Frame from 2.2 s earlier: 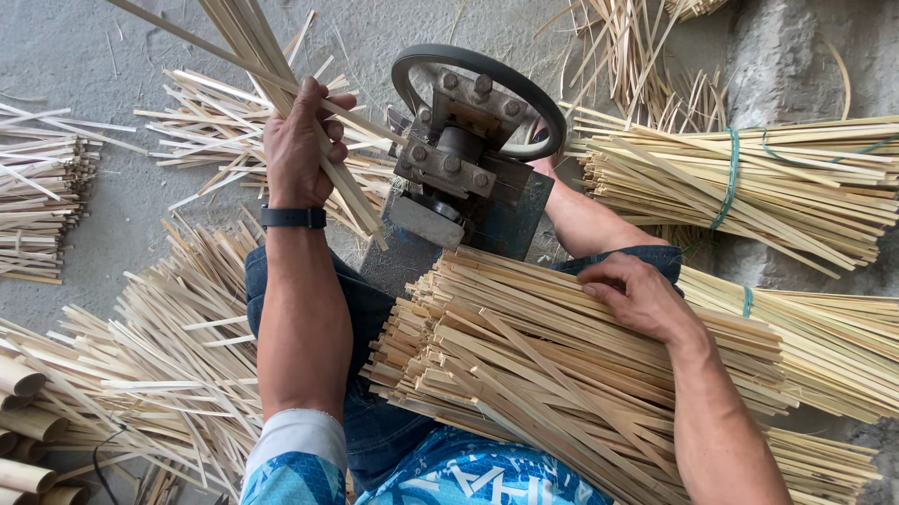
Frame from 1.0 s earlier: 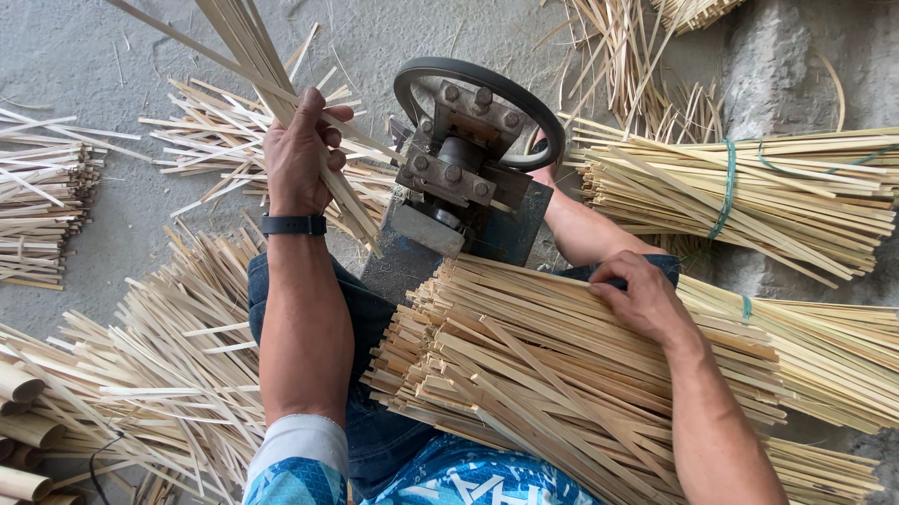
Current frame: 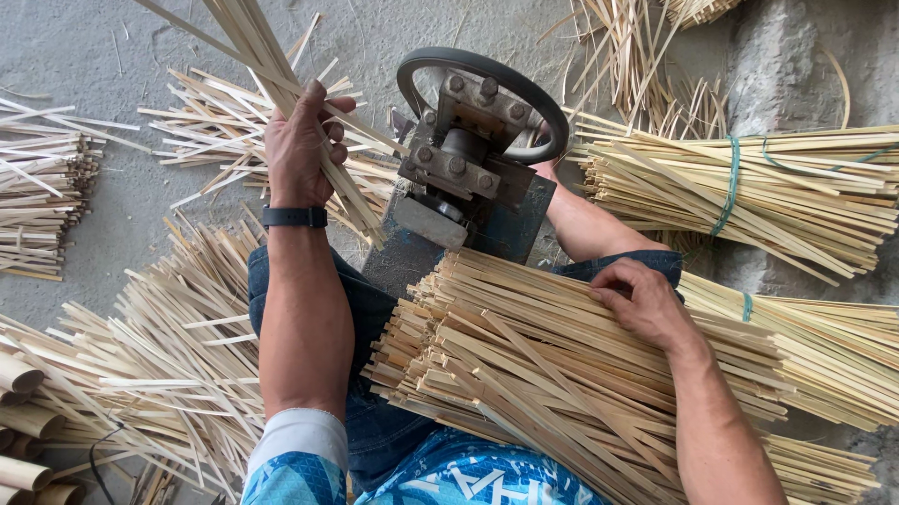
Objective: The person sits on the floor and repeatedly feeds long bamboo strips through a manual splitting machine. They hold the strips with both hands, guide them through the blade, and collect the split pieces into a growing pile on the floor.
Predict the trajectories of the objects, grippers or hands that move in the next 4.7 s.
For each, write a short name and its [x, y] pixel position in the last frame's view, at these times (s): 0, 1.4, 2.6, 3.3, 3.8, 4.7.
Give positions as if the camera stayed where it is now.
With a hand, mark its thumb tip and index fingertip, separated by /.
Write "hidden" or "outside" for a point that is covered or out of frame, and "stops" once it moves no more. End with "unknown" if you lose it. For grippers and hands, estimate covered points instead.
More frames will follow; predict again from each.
bamboo strip: hidden [623, 267] [286, 84] hidden hidden hidden
bamboo strip: hidden hidden hidden [552, 216] [288, 76] hidden
left hand: [313, 83]/[321, 97] [336, 89]/[348, 108] [315, 84]/[321, 99] [327, 82]/[331, 94] [311, 76]/[327, 92] [303, 75]/[315, 95]
right hand: [591, 295]/[594, 289] [638, 257]/[641, 262] [597, 302]/[600, 296] [594, 251]/[602, 222] [596, 292]/[597, 285] [609, 255]/[610, 246]

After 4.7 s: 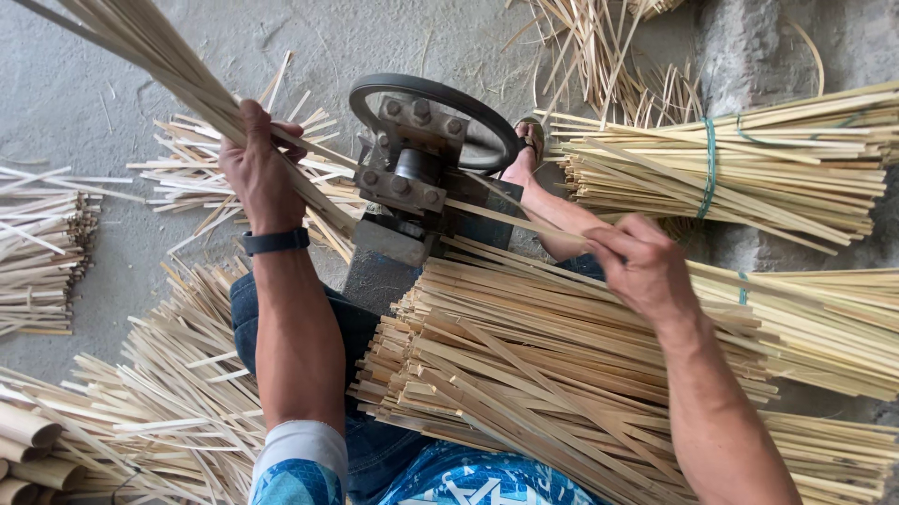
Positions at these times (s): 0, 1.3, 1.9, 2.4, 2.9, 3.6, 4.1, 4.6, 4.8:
bunch of split bamboo strips: [232, 119] [251, 131] [235, 130] [231, 128] [254, 124] [229, 123] [252, 126] [232, 111] [236, 104]
bamboo strip: hidden [610, 283] [516, 220] [172, 105] hidden hidden hidden hidden hidden
bamboo strip: hidden hidden [568, 264] [586, 234] [355, 160] hidden hidden hidden hidden
bamboo strip: hidden hidden hidden hidden [593, 275] [590, 225] [263, 122] hidden hidden
bamboo strip: hidden hidden hidden hidden hidden hidden [593, 272] [574, 229] [528, 218]
left hand: [249, 104]/[268, 122] [275, 116]/[284, 134] [264, 116]/[270, 130] [243, 113]/[261, 129] [289, 112]/[290, 116] [252, 107]/[261, 124] [279, 110]/[277, 115] [250, 88]/[260, 102] [253, 70]/[258, 85]
right hand: [587, 247]/[587, 237] [586, 283]/[588, 272] [566, 251]/[569, 232] [605, 245]/[602, 238] [583, 280]/[588, 261] [588, 235]/[593, 223] [593, 277]/[592, 271] [592, 238]/[593, 227] [604, 246]/[604, 235]

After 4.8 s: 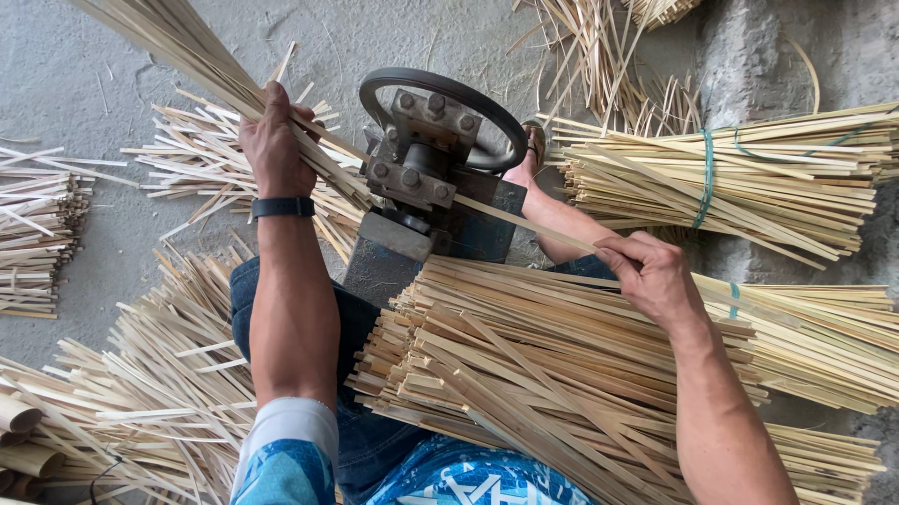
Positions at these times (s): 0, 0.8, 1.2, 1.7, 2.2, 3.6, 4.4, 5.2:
bunch of split bamboo strips: [250, 101] [239, 121] [201, 106] [268, 116] [257, 121] [267, 133] [236, 129] [260, 127]
bamboo strip: hidden hidden [608, 258] [523, 219] [225, 101] hidden hidden hidden
bamboo strip: hidden hidden hidden hidden hidden hidden [606, 277] [360, 168]
left hand: [270, 69]/[273, 84] [273, 95]/[271, 105] [216, 92]/[232, 105] [318, 122]/[320, 128] [276, 107]/[289, 123] [299, 122]/[301, 124] [259, 113]/[264, 129] [300, 123]/[304, 131]
right hand: [599, 254]/[598, 244] [570, 274]/[571, 244] [619, 264]/[618, 259] [568, 255]/[577, 236] [579, 289]/[578, 284] [587, 285]/[584, 279] [615, 286]/[616, 275] [580, 287]/[585, 264]

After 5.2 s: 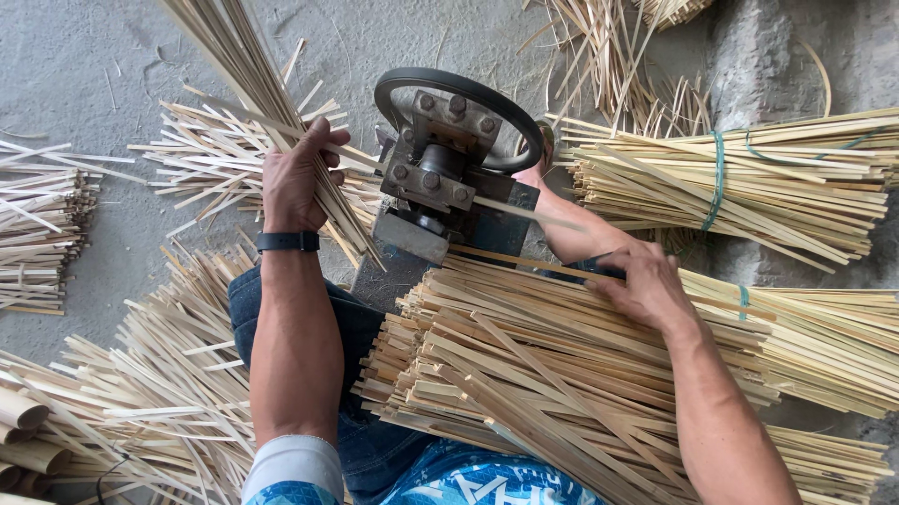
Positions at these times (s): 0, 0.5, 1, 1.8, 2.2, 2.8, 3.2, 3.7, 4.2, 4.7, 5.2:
bunch of split bamboo strips: [284, 123] [219, 115] [265, 87] [249, 86] [260, 91] [268, 87] [205, 91] [265, 89] [215, 92] [264, 77] [280, 79]
bamboo strip: [597, 278] [595, 242] [270, 90] hidden hidden hidden hidden hidden hidden hidden hidden
bamboo strip: hidden hidden hidden [602, 274] [600, 242] [202, 66] hidden hidden hidden hidden hidden
bamboo strip: hidden hidden hidden hidden hidden hidden [628, 239] [369, 145] hidden hidden hidden
bamboo strip: hidden hidden hidden hidden hidden hidden hidden hidden [619, 253] [570, 208] [259, 70]
left hand: [322, 120]/[325, 128] [249, 106]/[262, 119] [317, 106]/[319, 113] [295, 103]/[299, 118] [323, 113]/[314, 110] [319, 106]/[321, 105] [259, 99]/[269, 112] [317, 102]/[323, 103] [258, 89]/[269, 104] [324, 82]/[322, 89] [326, 86]/[330, 89]
right hand: [593, 288]/[598, 265] [608, 255]/[612, 246] [589, 281]/[590, 271] [609, 275]/[607, 270] [602, 245]/[602, 240] [591, 289]/[596, 270] [640, 251]/[642, 240] [583, 286]/[592, 269] [642, 261]/[640, 251] [636, 233]/[639, 227] [602, 274]/[602, 265]

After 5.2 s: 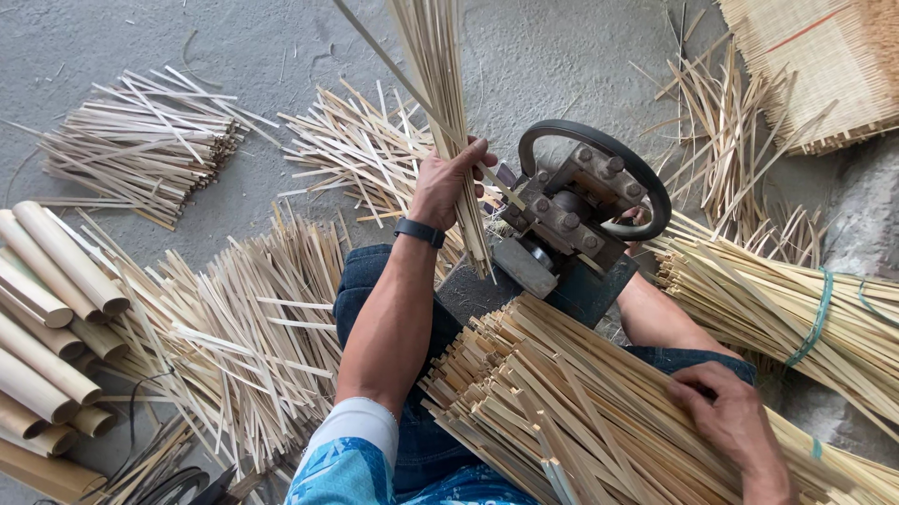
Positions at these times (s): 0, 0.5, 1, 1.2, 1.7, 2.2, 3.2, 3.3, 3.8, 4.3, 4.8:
bunch of split bamboo strips: [448, 126] [412, 128] [433, 139] [440, 141] [412, 131] [404, 130] [427, 136] [431, 137] [394, 128] [418, 134] [428, 134]
bamboo strip: hidden [693, 386] [663, 326] [598, 282] [390, 108] hidden hidden hidden hidden hidden hidden
bamboo strip: hidden hidden hidden hidden [720, 372] [596, 272] hidden hidden hidden hidden hidden
bamboo strip: hidden hidden hidden hidden hidden hidden [491, 184] [466, 160] hidden hidden hidden
bamboo strip: hidden hidden hidden hidden hidden hidden hidden hidden [682, 385] [668, 331] [386, 93]
left hand: [484, 143]/[482, 144] [437, 124]/[437, 135] [475, 150]/[466, 147] [479, 155]/[476, 156] [438, 130]/[443, 143] [441, 127]/[439, 138] [467, 143]/[463, 147] [470, 144]/[464, 145] [423, 127]/[426, 141] [458, 146]/[445, 142] [459, 141]/[456, 138]
right hand: [673, 388]/[675, 378] [705, 392]/[705, 383] [694, 357]/[695, 345] [670, 380]/[689, 387] [739, 389]/[737, 386] [675, 379]/[685, 374] [662, 384]/[671, 372] [647, 393]/[650, 385] [682, 395]/[680, 389] [681, 359]/[690, 339] [664, 390]/[663, 385]

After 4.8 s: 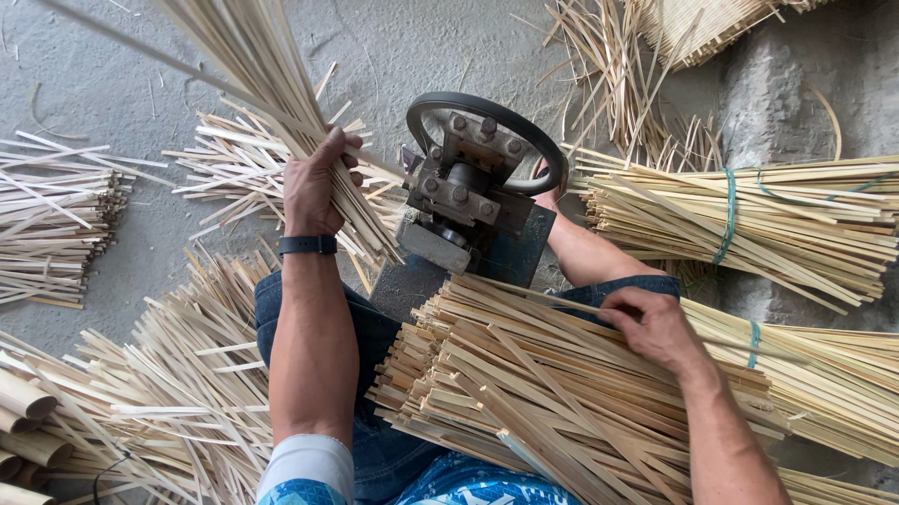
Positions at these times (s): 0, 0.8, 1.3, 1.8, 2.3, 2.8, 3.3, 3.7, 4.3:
bunch of split bamboo strips: [302, 129] [305, 133] [307, 134] [283, 130] [304, 133] [234, 135] [306, 133] [255, 133] [297, 134]
bamboo strip: [618, 316] [574, 257] [265, 99] hidden hidden hidden hidden hidden hidden
bamboo strip: hidden hidden [629, 303] [584, 264] [248, 101] hidden hidden hidden hidden
bamboo strip: hidden hidden hidden hidden [642, 289] [594, 267] [275, 101] hidden hidden
bamboo strip: hidden hidden hidden hidden hidden hidden hidden [614, 313] [637, 284]
left hand: [336, 129]/[335, 126] [351, 136]/[339, 135] [341, 130]/[341, 130] [321, 132]/[320, 135] [336, 132]/[346, 141] [253, 114]/[271, 129] [341, 133]/[349, 138] [288, 123]/[297, 133] [335, 135]/[329, 134]
right hand: [601, 316]/[600, 311] [588, 276]/[588, 263] [633, 313]/[630, 305] [599, 280]/[601, 268] [649, 295]/[646, 288] [603, 284]/[604, 270] [596, 325]/[597, 319] [616, 314]/[618, 307] [648, 291]/[644, 285]

